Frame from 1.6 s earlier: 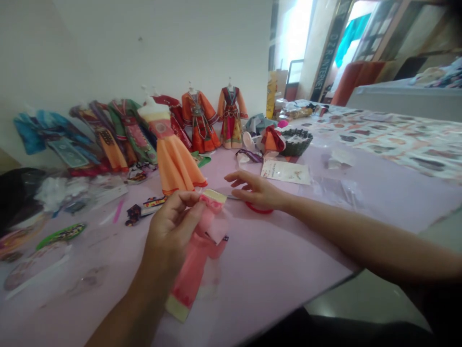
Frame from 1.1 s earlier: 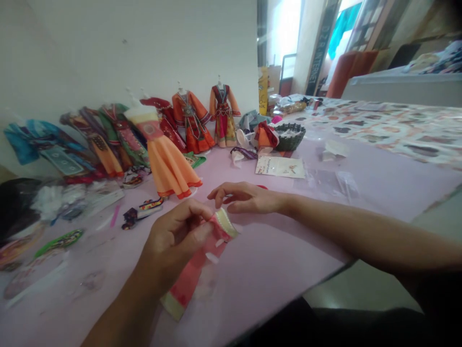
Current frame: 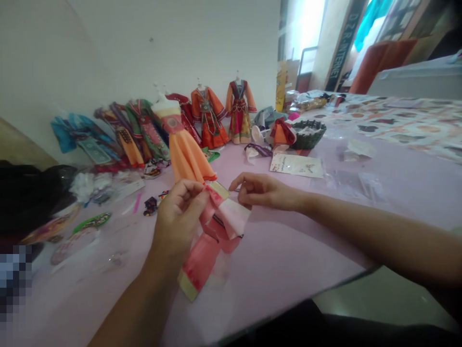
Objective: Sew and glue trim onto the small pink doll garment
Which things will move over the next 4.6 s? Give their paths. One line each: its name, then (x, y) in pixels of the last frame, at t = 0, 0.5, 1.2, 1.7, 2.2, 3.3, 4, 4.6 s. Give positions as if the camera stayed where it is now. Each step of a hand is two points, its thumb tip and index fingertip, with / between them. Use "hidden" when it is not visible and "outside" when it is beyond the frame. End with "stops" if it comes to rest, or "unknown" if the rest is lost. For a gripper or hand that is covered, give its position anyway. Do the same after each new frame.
small pink doll garment: (211, 236) (212, 238) (213, 243) (212, 241) (221, 237) (223, 233) (222, 238) (223, 239)
left hand: (209, 192)/(205, 194) (216, 203)/(212, 201) (218, 213)/(226, 210) (209, 205)/(215, 204) (214, 195)/(224, 195) (220, 195)/(222, 198) (226, 200)/(225, 210) (230, 205)/(232, 212)
right hand: (239, 201)/(232, 194) (239, 210)/(230, 201) (244, 199)/(242, 201) (251, 193)/(255, 192) (257, 182)/(242, 186) (247, 196)/(257, 203) (244, 204)/(255, 210) (243, 205)/(255, 210)

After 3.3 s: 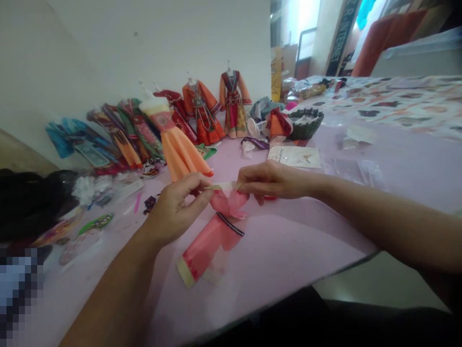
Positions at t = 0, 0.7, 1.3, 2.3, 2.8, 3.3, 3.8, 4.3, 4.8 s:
left hand: (213, 191)/(215, 195) (219, 197)/(219, 206) (225, 201)/(227, 207) (229, 204)/(230, 210) (229, 204)/(231, 211) (227, 204)/(230, 211) (226, 203)/(229, 210) (228, 204)/(230, 211) (230, 204)/(233, 211)
right hand: (239, 191)/(251, 197) (237, 199)/(248, 204) stops

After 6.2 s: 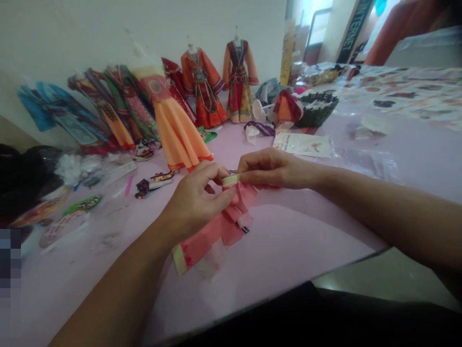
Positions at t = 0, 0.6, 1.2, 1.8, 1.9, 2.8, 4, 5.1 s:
small pink doll garment: (218, 225) (219, 220) (221, 219) (223, 220) (223, 220) (223, 220) (226, 218) (229, 218)
left hand: (234, 191)/(232, 190) (239, 186)/(231, 170) (243, 189)/(236, 172) (242, 185)/(240, 172) (244, 182)/(239, 171) (245, 184)/(239, 169) (241, 184)/(235, 186) (248, 189)/(241, 183)
right hand: (237, 180)/(251, 187) (239, 176)/(250, 181) (237, 173)/(249, 179) (236, 173)/(249, 179) (236, 174)/(249, 179) (238, 180)/(255, 182) (243, 169)/(252, 172) (242, 162)/(253, 167)

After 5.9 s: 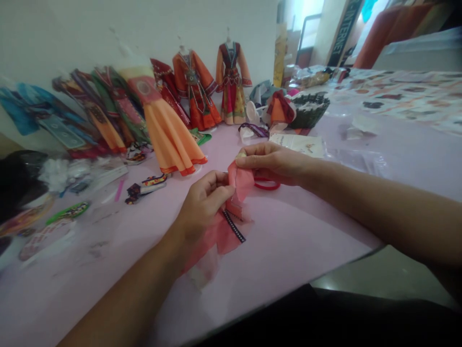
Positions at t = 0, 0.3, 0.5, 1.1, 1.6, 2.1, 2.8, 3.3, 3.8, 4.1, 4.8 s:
small pink doll garment: (222, 222) (222, 222) (222, 222) (224, 216) (226, 214) (221, 219) (209, 222) (212, 219) stops
left hand: (236, 189)/(235, 186) (241, 187)/(234, 187) (239, 188)/(233, 185) (229, 180)/(224, 180) (223, 180)/(222, 176) (235, 173)/(233, 189) (212, 165)/(209, 176) (209, 161)/(206, 172) (211, 166)/(210, 168) (209, 166)/(205, 173) (217, 167)/(211, 169)
right hand: (234, 164)/(250, 169) (234, 164)/(248, 171) (235, 162)/(244, 170) (236, 155)/(251, 160) (238, 148)/(252, 156) (231, 169)/(244, 178) (227, 175)/(239, 180) (226, 191)/(226, 185) (223, 188)/(226, 184) (231, 182)/(228, 182) (228, 188)/(232, 188)

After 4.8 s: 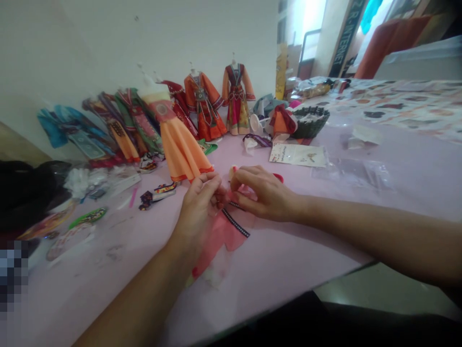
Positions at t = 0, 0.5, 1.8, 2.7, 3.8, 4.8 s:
small pink doll garment: (221, 222) (221, 222) (227, 221) (239, 222) (236, 225) (247, 226)
left hand: (225, 177)/(219, 178) (226, 186)/(220, 181) (234, 189)/(229, 187) (249, 197)/(248, 201) (239, 203)/(239, 206) (248, 217)/(246, 223)
right hand: (234, 196)/(238, 196) (257, 163)/(252, 159) (256, 166)/(262, 159) (258, 163)/(260, 156) (252, 173)/(251, 165) (248, 198)/(248, 196)

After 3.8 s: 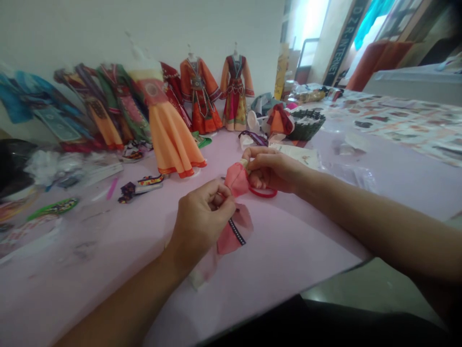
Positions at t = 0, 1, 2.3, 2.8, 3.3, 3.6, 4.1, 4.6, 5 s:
small pink doll garment: (227, 225) (240, 226) (235, 230) (232, 232) (233, 231) (233, 231) (238, 232) (234, 229) (232, 230)
left hand: (233, 201)/(232, 204) (241, 217)/(239, 222) (239, 211)/(235, 214) (242, 203)/(236, 205) (247, 203)/(240, 206) (246, 204)/(240, 203) (241, 209)/(245, 214) (237, 205)/(235, 205) (238, 204)/(234, 203)
right hand: (248, 170)/(247, 162) (242, 196)/(242, 194) (238, 188)/(242, 187) (237, 188)/(236, 183) (236, 190)/(234, 183) (235, 189)/(231, 181) (234, 190)/(230, 182) (233, 183)/(228, 183) (246, 201)/(229, 187)

